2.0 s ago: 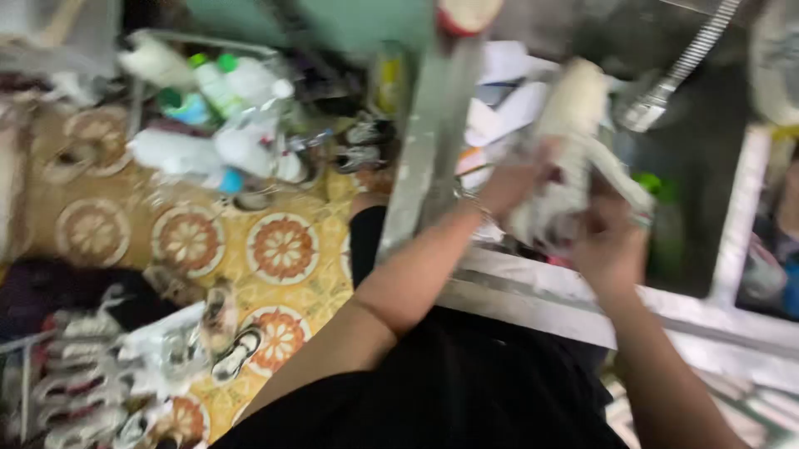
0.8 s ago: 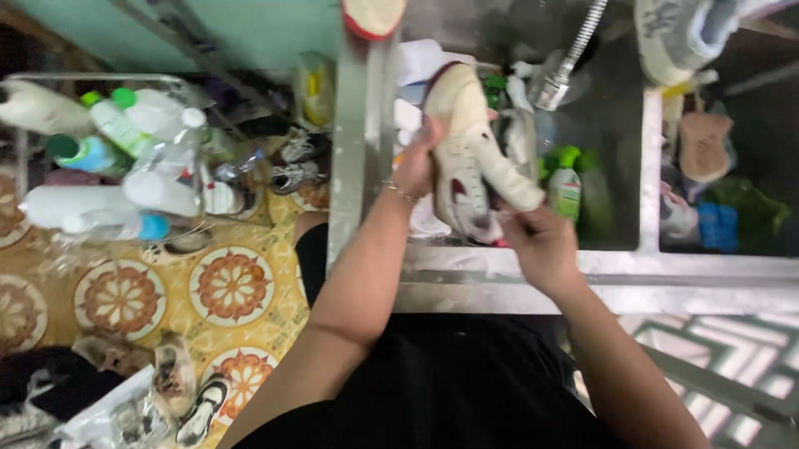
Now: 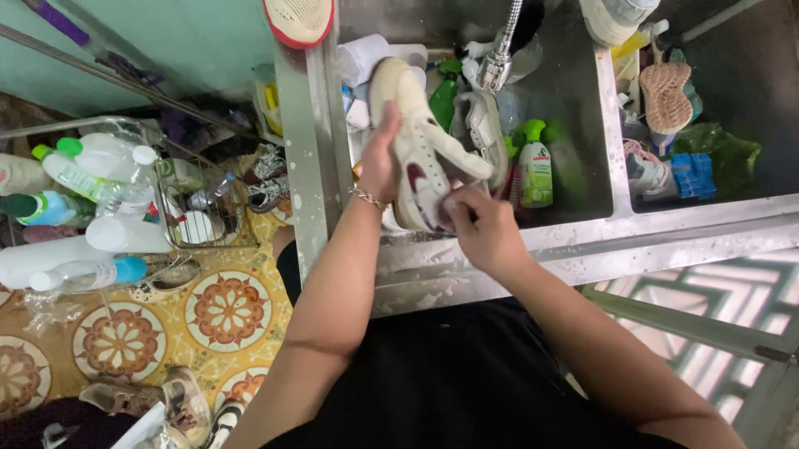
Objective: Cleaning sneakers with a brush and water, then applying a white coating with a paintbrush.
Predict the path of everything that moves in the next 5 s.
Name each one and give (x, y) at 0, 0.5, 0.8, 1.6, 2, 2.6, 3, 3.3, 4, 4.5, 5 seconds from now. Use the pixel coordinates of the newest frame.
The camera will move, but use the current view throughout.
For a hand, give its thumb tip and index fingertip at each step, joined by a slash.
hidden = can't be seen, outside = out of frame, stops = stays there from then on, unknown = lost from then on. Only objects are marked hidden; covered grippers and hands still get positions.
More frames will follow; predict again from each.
cream sneaker with maroon swoosh: (415, 145) (424, 152) (418, 152) (401, 137) (429, 153) (438, 166) (438, 170) (435, 173) (436, 173) (437, 172) (443, 174)
black long-handled brush: (452, 207) (464, 192) (457, 189) (437, 203) (462, 212) (458, 232) (479, 222) (475, 224) (477, 210) (472, 234) (481, 208)
left hand: (392, 115)/(390, 101) (405, 118)/(410, 105) (405, 114)/(409, 99) (374, 105)/(377, 93) (413, 124)/(414, 117) (436, 122)/(437, 116) (439, 126)/(440, 120) (434, 127)/(437, 119) (437, 130)/(439, 123) (443, 132)/(437, 131) (454, 131)/(446, 125)
right hand: (454, 207)/(445, 205) (460, 186)/(453, 186) (453, 179)/(448, 178) (449, 204)/(441, 206) (469, 192)/(462, 187) (479, 241)/(467, 235) (512, 216)/(497, 223) (507, 219)/(502, 226) (502, 229)/(494, 236) (470, 225)/(475, 242) (495, 220)/(480, 221)

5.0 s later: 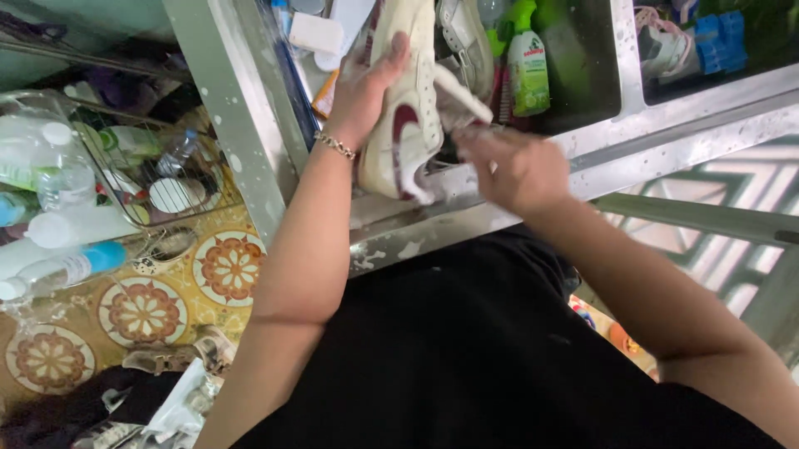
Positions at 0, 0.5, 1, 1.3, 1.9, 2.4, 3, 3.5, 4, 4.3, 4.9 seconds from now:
cream sneaker with maroon swoosh: (406, 100) (402, 101) (382, 79) (336, 62) (338, 73) (337, 63) (339, 65) (376, 80) (377, 204) (350, 214) (352, 217)
black long-handled brush: (459, 135) (464, 144) (436, 179) (516, 55) (441, 107) (444, 102) (445, 112) (429, 103) (413, 95) stops
pink scrub brush: (496, 90) (496, 90) (496, 90) (496, 90) (496, 90) (496, 90) (496, 90) (496, 90) (496, 90) (496, 90) (477, 114)
left hand: (404, 41)/(402, 31) (392, 48)/(395, 41) (365, 75)/(370, 47) (258, 35)/outside (247, 32)/(353, 2) (244, 25)/outside (252, 19)/(341, 1) (322, 37)/(323, 36) (392, 239)/(379, 230) (383, 238)/(372, 221) (390, 233)/(381, 211)
right hand: (477, 147)/(461, 150) (477, 158)/(466, 154) (449, 172)/(449, 185) (549, 85)/(540, 73) (459, 123)/(448, 98) (450, 113)/(440, 93) (451, 117)/(439, 100) (419, 117)/(400, 110) (438, 147)/(385, 166) (489, 117)/(497, 110) (464, 103)/(486, 67)

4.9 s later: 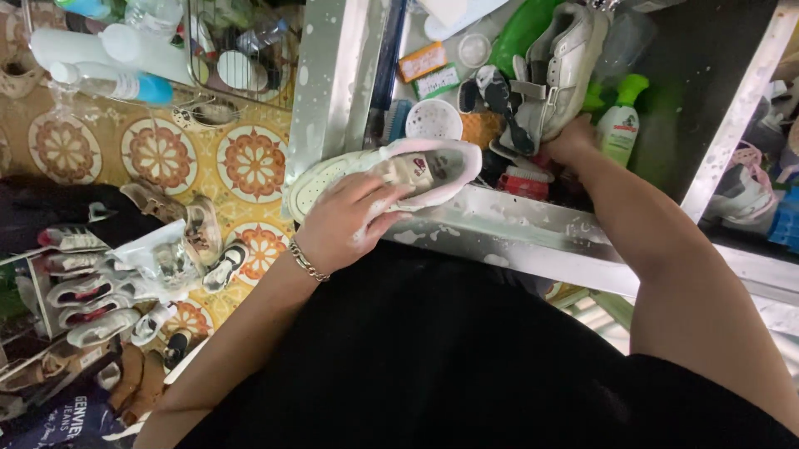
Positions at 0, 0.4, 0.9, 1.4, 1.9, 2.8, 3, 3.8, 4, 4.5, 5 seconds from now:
cream sneaker with maroon swoosh: (381, 181) (368, 182) (378, 164) (375, 166) (375, 167) (383, 164) (391, 159) (381, 156) (378, 160) (374, 165) (391, 157)
pink scrub brush: (544, 155) (571, 144) (525, 134) (432, 180) (423, 188) (558, 142) (571, 129) stops
red scrub brush: (526, 182) (526, 182) (526, 182) (526, 182) (526, 182) (526, 182) (522, 184) (482, 123) (479, 127) (468, 139) (452, 157)
green spray bottle with white label: (618, 127) (639, 127) (609, 64) stops
left hand: (406, 213)/(408, 190) (386, 214)/(384, 197) (414, 200)/(400, 174) (396, 189)/(394, 199) (392, 191)/(393, 199) (400, 185)/(387, 195) (405, 186)/(394, 184) (405, 182)/(395, 185) (400, 180)/(396, 193) (386, 183)/(383, 201) (398, 182)/(396, 197)
right hand: (539, 138)/(579, 117) (565, 144)/(570, 135) (527, 163)/(545, 115) (440, 194)/(458, 169) (430, 206)/(448, 176) (554, 151)/(558, 143) (511, 189)/(526, 156) (472, 156)/(472, 118) (428, 158)/(423, 146) (434, 136)/(428, 108) (456, 126)/(462, 145)

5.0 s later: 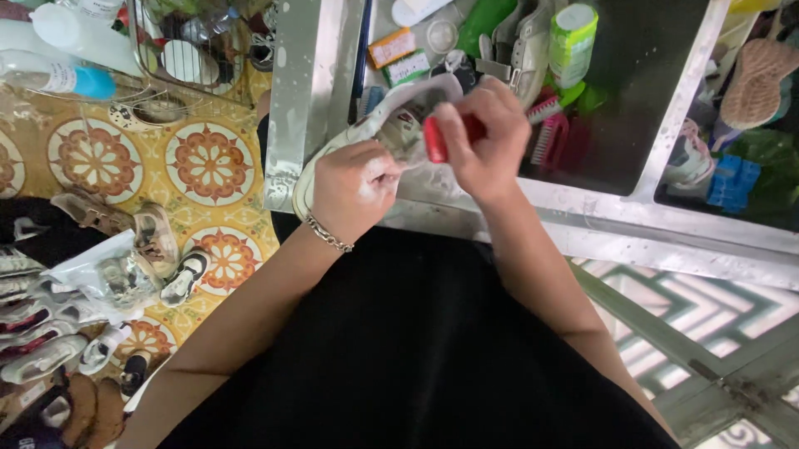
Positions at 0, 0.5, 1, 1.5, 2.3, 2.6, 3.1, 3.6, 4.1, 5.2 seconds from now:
cream sneaker with maroon swoosh: (381, 140) (379, 138) (376, 138) (377, 140) (382, 139) (376, 140) (390, 139) (386, 139) (396, 144) (410, 150)
red scrub brush: (447, 135) (437, 146) (431, 157) (431, 151) (469, 103) (435, 107) (491, 51) (457, 78) (465, 90) (480, 121)
left hand: (389, 165)/(389, 180) (386, 161)/(381, 187) (394, 156)/(386, 177) (394, 157)/(387, 179) (407, 165)/(392, 176) (403, 168)/(392, 175) (401, 161)/(393, 168) (406, 162)/(397, 167) (411, 163)/(399, 170) (415, 119)/(435, 122)
right hand: (447, 104)/(452, 124) (456, 112)/(454, 144) (441, 118)/(449, 141) (440, 117)/(446, 142) (491, 61)/(498, 97) (454, 77)/(468, 94) (501, 9)/(514, 51) (478, 48)/(480, 66) (483, 63)/(488, 81) (462, 85)/(486, 101)

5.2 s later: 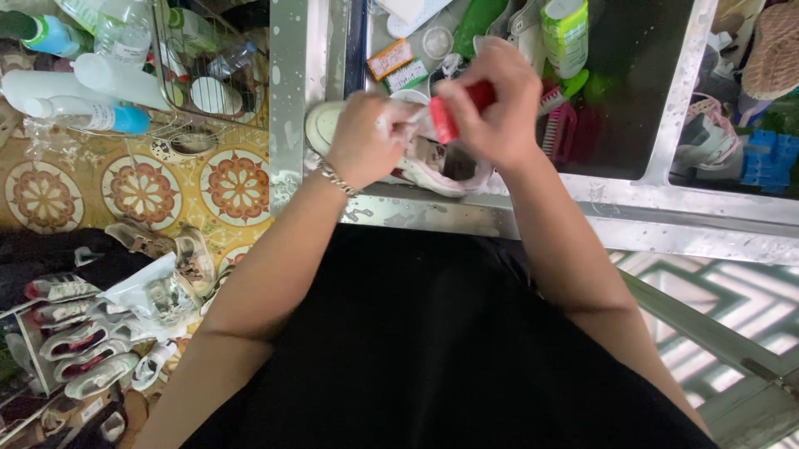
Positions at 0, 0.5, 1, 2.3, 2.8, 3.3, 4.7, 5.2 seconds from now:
cream sneaker with maroon swoosh: (406, 150) (408, 151) (414, 155) (446, 83) (494, 72) (505, 40) (504, 31) (493, 12)
red scrub brush: (457, 110) (446, 96) (444, 101) hidden hidden hidden (610, 36) (610, 36)
left hand: (408, 120)/(427, 121) (424, 123)/(435, 121) (408, 142)/(423, 136) (423, 55)/(415, 60) (467, 36)/(463, 50) (467, 3)/(471, 29) outside outside
right hand: (438, 78)/(465, 92) (428, 62)/(449, 84) (427, 84)/(447, 99) outside outside/(520, 4) outside/(519, 1) (542, 22)/outside (503, 46)/outside

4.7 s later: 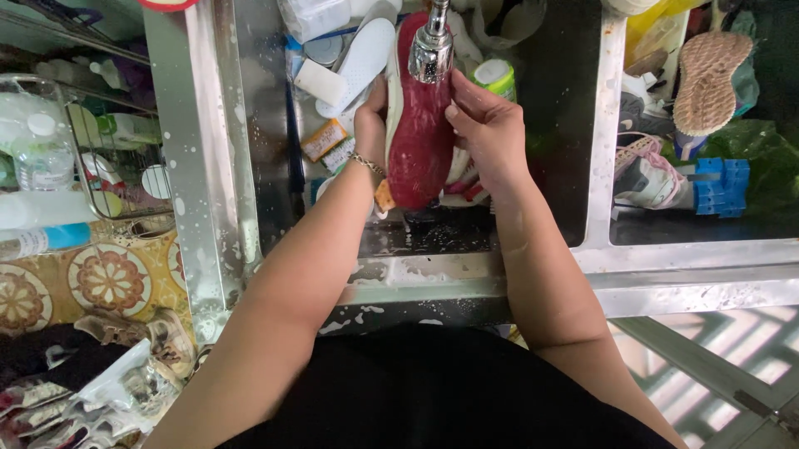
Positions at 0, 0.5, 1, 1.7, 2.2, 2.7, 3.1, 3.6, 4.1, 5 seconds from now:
cream sneaker with maroon swoosh: (418, 115) (404, 98) (419, 98) (420, 104) (470, 90) (479, 80) (480, 79) (465, 91) (457, 72) (485, 66)
left hand: (383, 74)/(409, 70) (358, 75)/(386, 64) (380, 75)/(368, 75) (356, 65)/(352, 109) (401, 91)/(406, 88) (428, 117)/(431, 84) (429, 118)/(435, 90) (412, 92)/(419, 108) (426, 83)/(423, 101) (452, 77)/(451, 80)
right hand: (449, 109)/(456, 73) (411, 141)/(447, 75) (479, 82)/(452, 69) (480, 62)/(449, 81) (536, 45)/(515, 64) (542, 45)/(515, 60) (538, 48)/(512, 63) (529, 47)/(505, 68) (426, 100)/(500, 27) (457, 76)/(535, 30)

